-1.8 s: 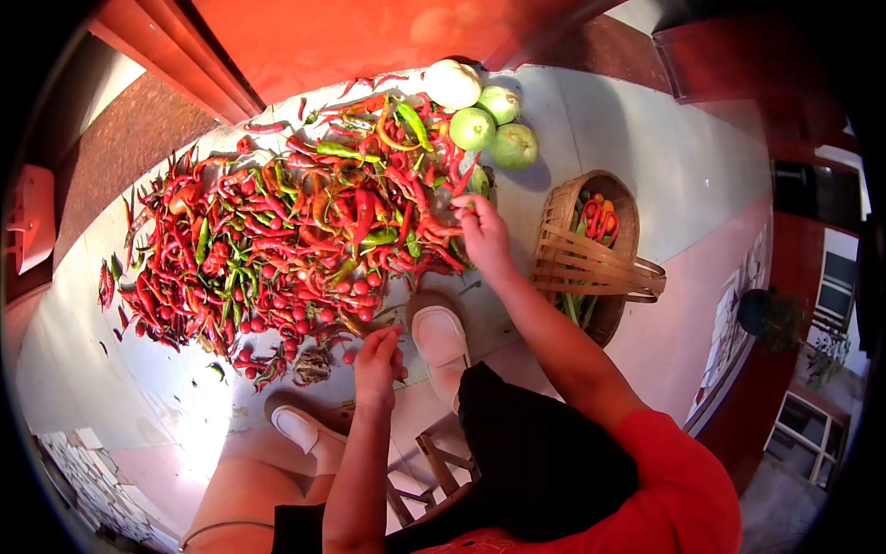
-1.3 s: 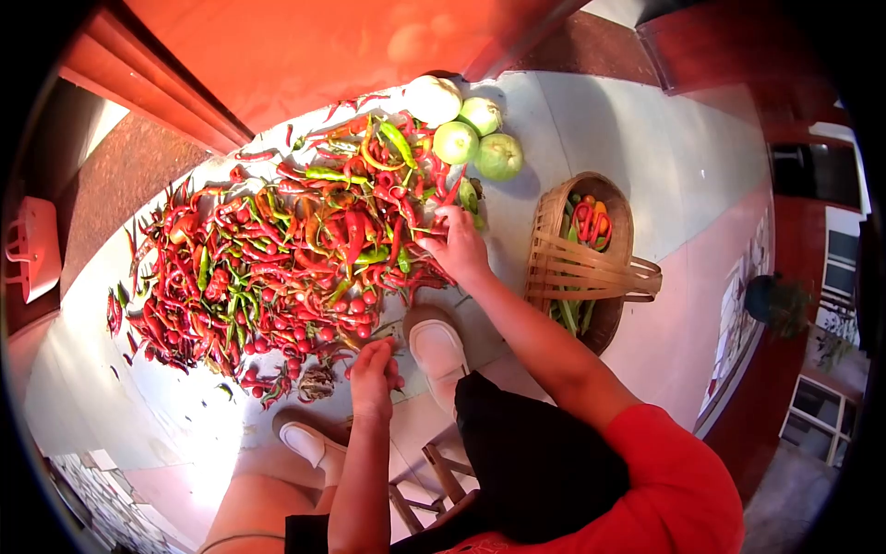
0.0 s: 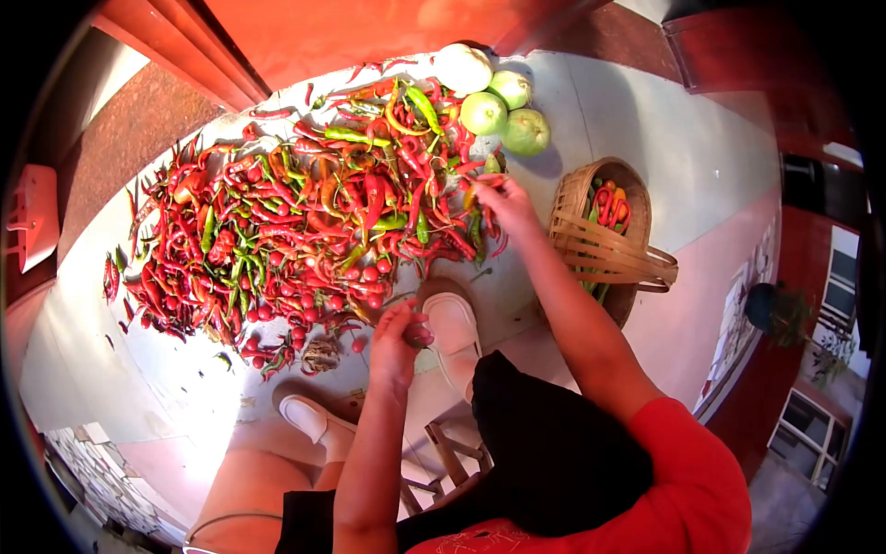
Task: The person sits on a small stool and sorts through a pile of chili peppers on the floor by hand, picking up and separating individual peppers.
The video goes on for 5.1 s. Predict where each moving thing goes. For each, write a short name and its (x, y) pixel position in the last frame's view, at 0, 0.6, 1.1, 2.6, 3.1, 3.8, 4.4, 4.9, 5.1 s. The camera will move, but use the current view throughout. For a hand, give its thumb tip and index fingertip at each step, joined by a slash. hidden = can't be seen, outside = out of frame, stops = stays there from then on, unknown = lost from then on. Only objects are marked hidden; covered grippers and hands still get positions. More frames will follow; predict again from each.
bunch of red chili peppers: (417, 332) (391, 325) (395, 321) (403, 328) (420, 338) (412, 358) (324, 385) outside hidden
orange-green chili pepper: (472, 194) (374, 305) hidden hidden hidden hidden hidden hidden hidden
small cluster of red chilies: hidden hidden (457, 240) (457, 240) (449, 239) (452, 255) (451, 249) (435, 257) (440, 251)
left hand: (402, 307)/(411, 301) (362, 308)/(391, 278) (391, 311)/(393, 281) (400, 323)/(406, 300) (420, 333)/(429, 313) (412, 352)/(420, 329) (321, 397)/(315, 370) outside outside
right hand: (476, 185)/(478, 182) (393, 312)/(388, 288) (469, 192)/(469, 177) (460, 249)/(461, 231) (450, 256)/(458, 238) (465, 275)/(464, 266) (460, 249)/(454, 237) (444, 268)/(442, 250) (448, 261)/(447, 249)

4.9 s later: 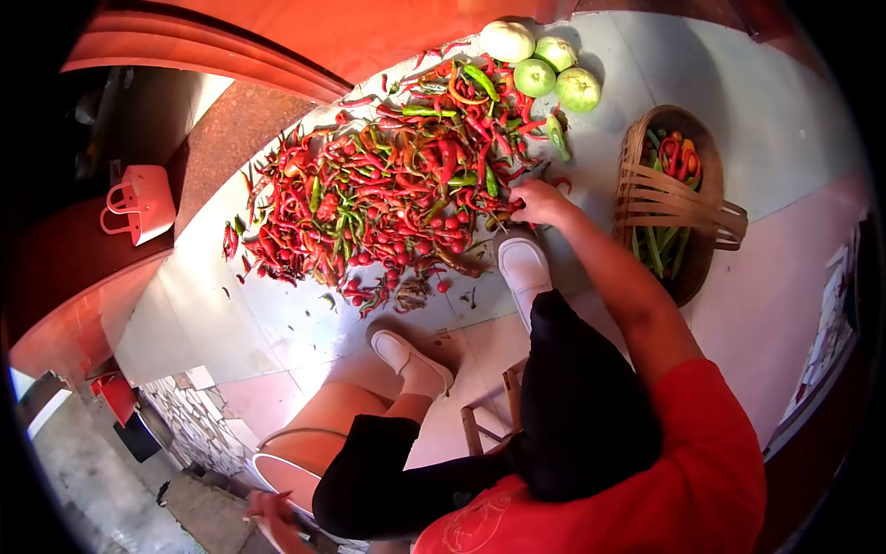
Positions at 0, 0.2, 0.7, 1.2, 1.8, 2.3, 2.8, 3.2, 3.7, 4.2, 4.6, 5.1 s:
small cluster of red chilies: (507, 208) (509, 201) (506, 215) (450, 273) (433, 280) (279, 365) (301, 503) hidden hidden hidden hidden hidden
small curved red chili: hidden hidden hidden hidden hidden (557, 181) (583, 171) (540, 177) (438, 292) (432, 298) (439, 307) (443, 287)
left hand: (251, 496)/(247, 490) (285, 495)/(278, 495) (402, 348)/(389, 318) (429, 293)/(415, 267) (419, 290)/(435, 280) (282, 375)/(285, 358) (280, 497)/(283, 496) (259, 428)/(260, 415) (421, 296)/(433, 294) (422, 310)/(428, 303) (436, 319)/(440, 313) (437, 302)/(441, 296)
right hand: (514, 217)/(513, 202) (516, 209)/(516, 200) (512, 203)/(498, 207) (444, 258)/(429, 270) (439, 260)/(427, 254) (555, 168)/(557, 176) (573, 170)/(562, 171) (520, 196)/(515, 194) (438, 303)/(428, 285) (437, 309)/(430, 297) (445, 314)/(441, 304) (441, 303)/(448, 293)

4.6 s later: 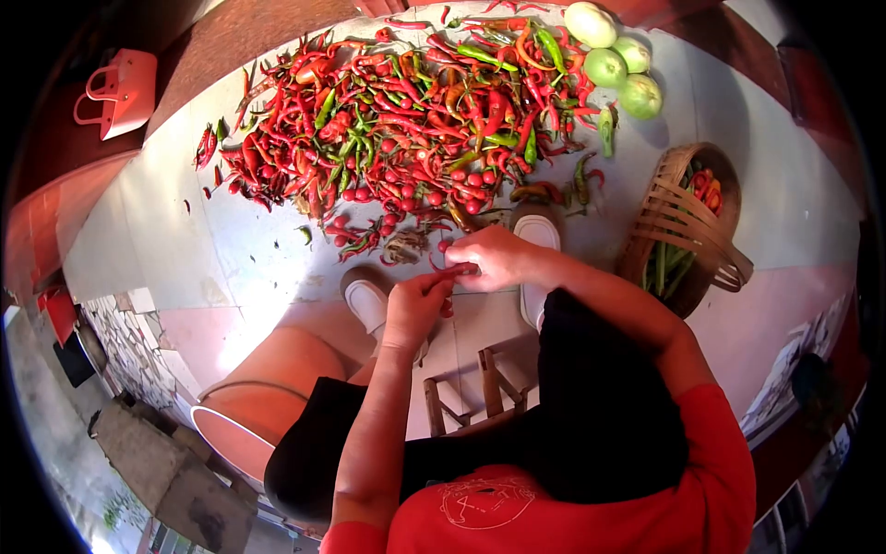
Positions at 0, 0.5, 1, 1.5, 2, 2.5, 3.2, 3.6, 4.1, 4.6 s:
small curved red chili: (460, 270) (464, 248) (473, 258) stops
handful of red chili peppers: hidden hidden hidden hidden hidden (476, 251) (476, 196) (474, 195) (455, 212) (462, 213)
thick red chili pepper: (496, 112) (496, 112) (496, 112) (496, 112) (496, 112) (496, 112) (496, 112) (507, 155) hidden hidden
left hand: (450, 282)/(453, 276) (452, 263)/(455, 257) (417, 256)/(423, 249) (443, 253)/(434, 251) (458, 239)/(453, 237) (469, 248)/(470, 240) (425, 174)/(487, 173) (434, 178)/(478, 172) (450, 203)/(449, 197) (456, 200)/(456, 195)
right hand: (461, 279)/(460, 267) (456, 265)/(465, 256) (471, 239)/(466, 234) (536, 180)/(534, 172) (548, 191)/(542, 175) (556, 185)/(556, 175) (559, 84)/(566, 82) (532, 151)/(532, 151) (485, 133)/(485, 88) (506, 140)/(503, 116)

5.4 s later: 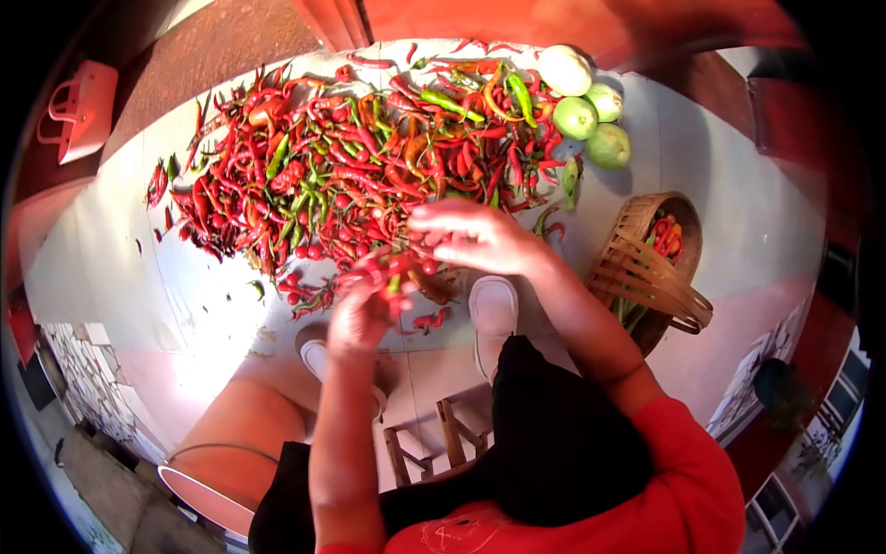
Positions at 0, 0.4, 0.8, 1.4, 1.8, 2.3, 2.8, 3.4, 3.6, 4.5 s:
handful of red chili peppers: (388, 273) (132, 503) hidden hidden hidden hidden hidden hidden hidden hidden
bunch of curved red chilies: hidden hidden hidden hidden (482, 195) (470, 240) (439, 305) (436, 331) (437, 333) (405, 322)
left hand: (362, 278)/(379, 249) (126, 491)/(118, 475) (174, 501)/(157, 490) (452, 382)/(458, 349) (474, 365)/(473, 334) (397, 246)/(436, 239) (419, 282)/(441, 278) (443, 314)/(445, 323) (442, 315)/(445, 321) (371, 302)/(420, 304)
right hand: (444, 246)/(423, 217) (464, 163)/(477, 158) (483, 157)/(491, 153) (495, 211)/(483, 199) (481, 200)/(483, 184) (474, 231)/(462, 219) (472, 226)/(467, 214) (465, 224)/(462, 215) (470, 219)/(470, 209) (447, 249)/(444, 247)

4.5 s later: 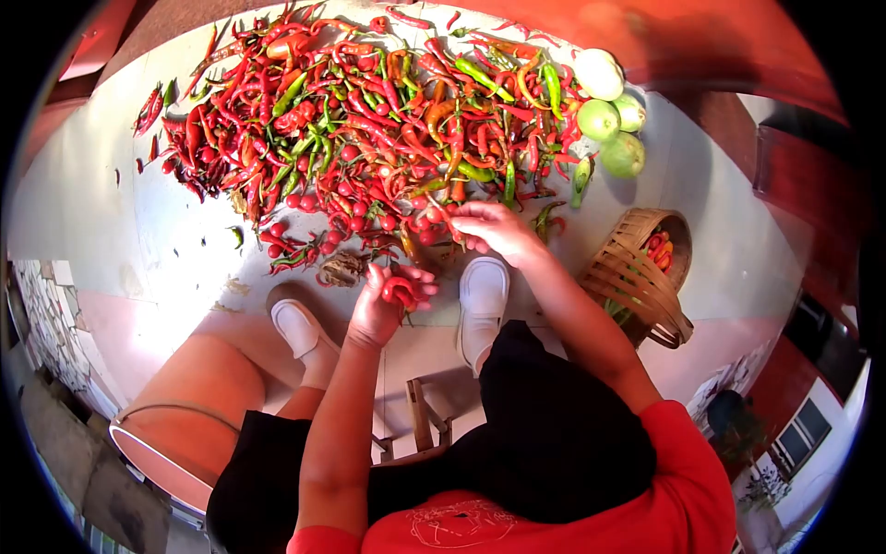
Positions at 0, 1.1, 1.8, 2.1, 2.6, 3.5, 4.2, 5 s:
bunch of curved red chilies: (401, 291) (416, 277) (411, 265) (414, 267) (421, 271) (412, 276) (379, 289) (406, 296)
short orange-brown chili: hidden hidden hidden hidden hidden (556, 153) (482, 250) (434, 295)
left hand: (369, 264)/(419, 274) (426, 259)/(423, 263) (419, 251)/(425, 245) (424, 255)/(428, 236) (431, 266)/(430, 248) (422, 272)/(421, 250) (383, 277)/(381, 258) (424, 289)/(422, 280)
right hand: (455, 221)/(451, 219) (480, 138)/(492, 124) (483, 178)/(487, 171) (438, 255)/(428, 223) (496, 163)/(492, 143) (536, 160)/(539, 143) (484, 253)/(469, 234) (470, 266)/(465, 248)

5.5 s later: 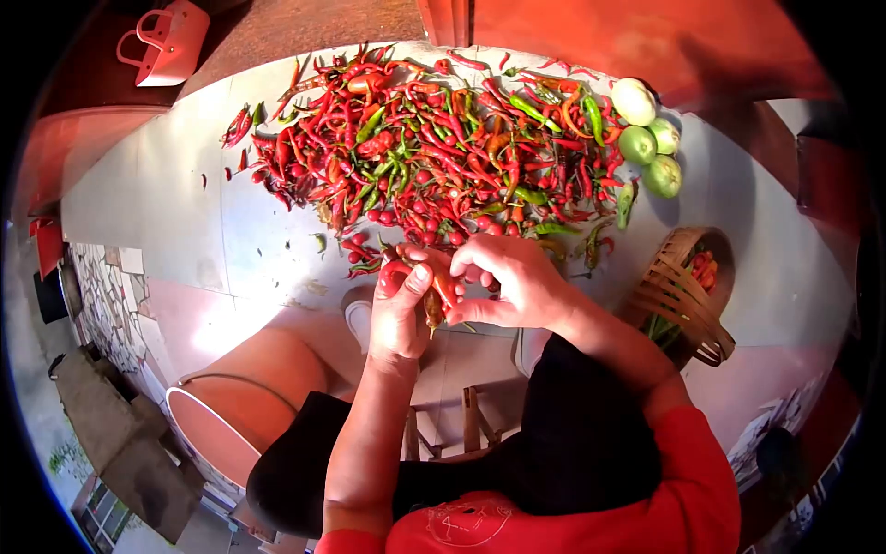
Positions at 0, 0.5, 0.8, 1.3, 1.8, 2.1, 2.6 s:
bunch of curved red chilies: (419, 281) (444, 289) (418, 295) (391, 289) (410, 296) (437, 306) (462, 313)
short orange-brown chili: (433, 303) (465, 267) (485, 264) (492, 312) (503, 330) (503, 330) hidden
long thin orange chili: hidden hidden hidden (500, 260) (502, 259) (507, 267) (474, 292)
left hand: (423, 271)/(422, 255) (459, 281)/(454, 253) (427, 282)/(424, 261) (391, 273)/(388, 258) (413, 288)/(413, 274) (445, 300)/(444, 287) (468, 299)/(477, 278)
right hand: (454, 308)/(460, 272) (486, 282)/(491, 270) (502, 273)/(502, 273) (507, 304)/(509, 300) (504, 278)/(513, 272) (520, 286)/(517, 290) (503, 313)/(498, 321)

